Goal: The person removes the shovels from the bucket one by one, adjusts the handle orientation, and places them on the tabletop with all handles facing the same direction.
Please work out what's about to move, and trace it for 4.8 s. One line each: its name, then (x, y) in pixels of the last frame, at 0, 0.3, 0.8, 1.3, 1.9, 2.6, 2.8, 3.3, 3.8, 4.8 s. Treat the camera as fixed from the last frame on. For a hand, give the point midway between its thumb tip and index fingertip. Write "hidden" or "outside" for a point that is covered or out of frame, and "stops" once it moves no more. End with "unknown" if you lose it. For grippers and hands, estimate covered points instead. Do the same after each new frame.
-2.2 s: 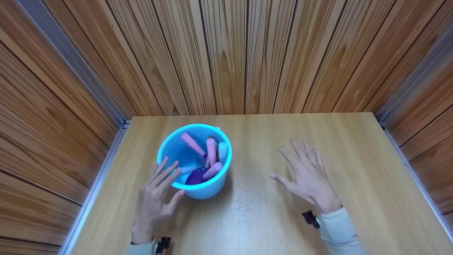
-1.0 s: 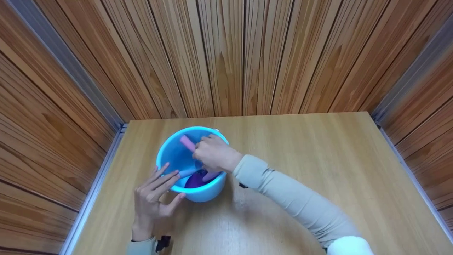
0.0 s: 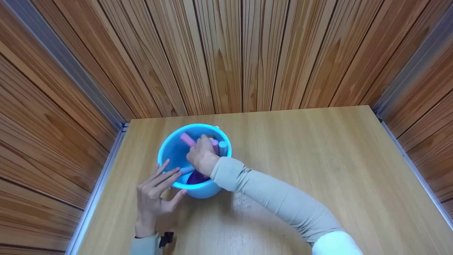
blue shovel with pale green handle: hidden hidden (204, 147) (221, 136) hidden (246, 153) (244, 154) (240, 159) (238, 165) (239, 170)
right hand: (205, 166) (206, 160) (207, 152) (230, 139) (245, 158) (247, 170) (246, 173) (241, 176) (239, 180) (241, 182)

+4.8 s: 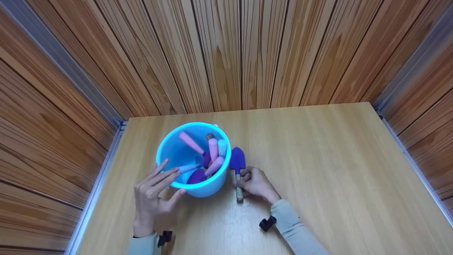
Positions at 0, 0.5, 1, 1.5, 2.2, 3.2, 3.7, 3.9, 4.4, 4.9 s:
blue shovel with pale green handle: (238, 174) (242, 174) (239, 192) stops
purple square shovel with pink handle: (200, 150) (200, 150) (200, 150) (200, 150) (200, 150) (199, 134) (204, 137) (204, 137) (202, 133) (208, 132)
right hand: (240, 180) (241, 180) (247, 169) (234, 136) (191, 153) (208, 158) (210, 156) (210, 155) (207, 146) (223, 126)

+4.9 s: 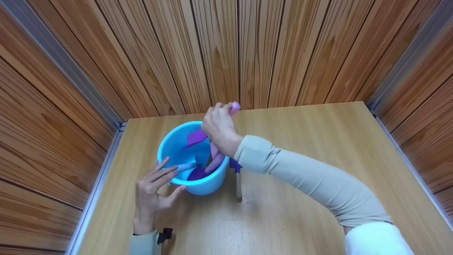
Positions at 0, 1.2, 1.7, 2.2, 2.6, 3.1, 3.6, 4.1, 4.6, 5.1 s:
purple square shovel with pink handle: (207, 129) (242, 128) (251, 142) (254, 157) (254, 165) (252, 169) stops
right hand: (222, 123) (249, 145) (253, 158) (256, 172) (255, 178) (253, 180) (254, 179) (255, 178) (258, 178) (260, 178)

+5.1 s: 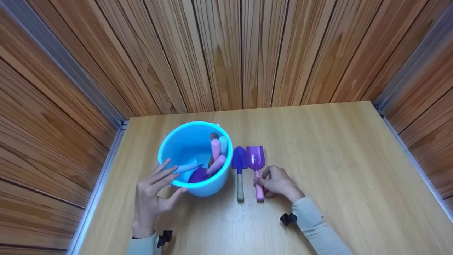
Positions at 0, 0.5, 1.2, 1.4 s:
right hand: (262, 180) (262, 168) (228, 126) unknown

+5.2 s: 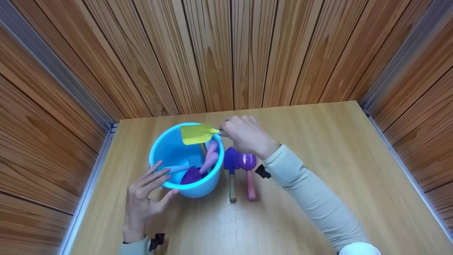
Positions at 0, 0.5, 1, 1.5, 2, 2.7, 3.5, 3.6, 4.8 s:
yellow shovel with wooden handle: (213, 132) (233, 135) (255, 150) (268, 159) (269, 166) stops
right hand: (227, 137) (243, 142) (263, 158) (272, 167) (273, 174) (272, 175) (273, 179) (274, 179) (234, 143)

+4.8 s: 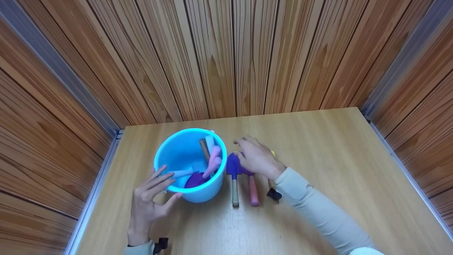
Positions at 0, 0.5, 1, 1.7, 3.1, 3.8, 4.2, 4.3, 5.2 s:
purple pointed trowel with pink handle: (209, 171) (209, 171) hidden hidden (215, 150) (240, 142) (253, 142) (257, 143) (283, 157)
right hand: (237, 148) (210, 159) (203, 175) (207, 179) (232, 154) (251, 153) (260, 155) (263, 155) (289, 167)

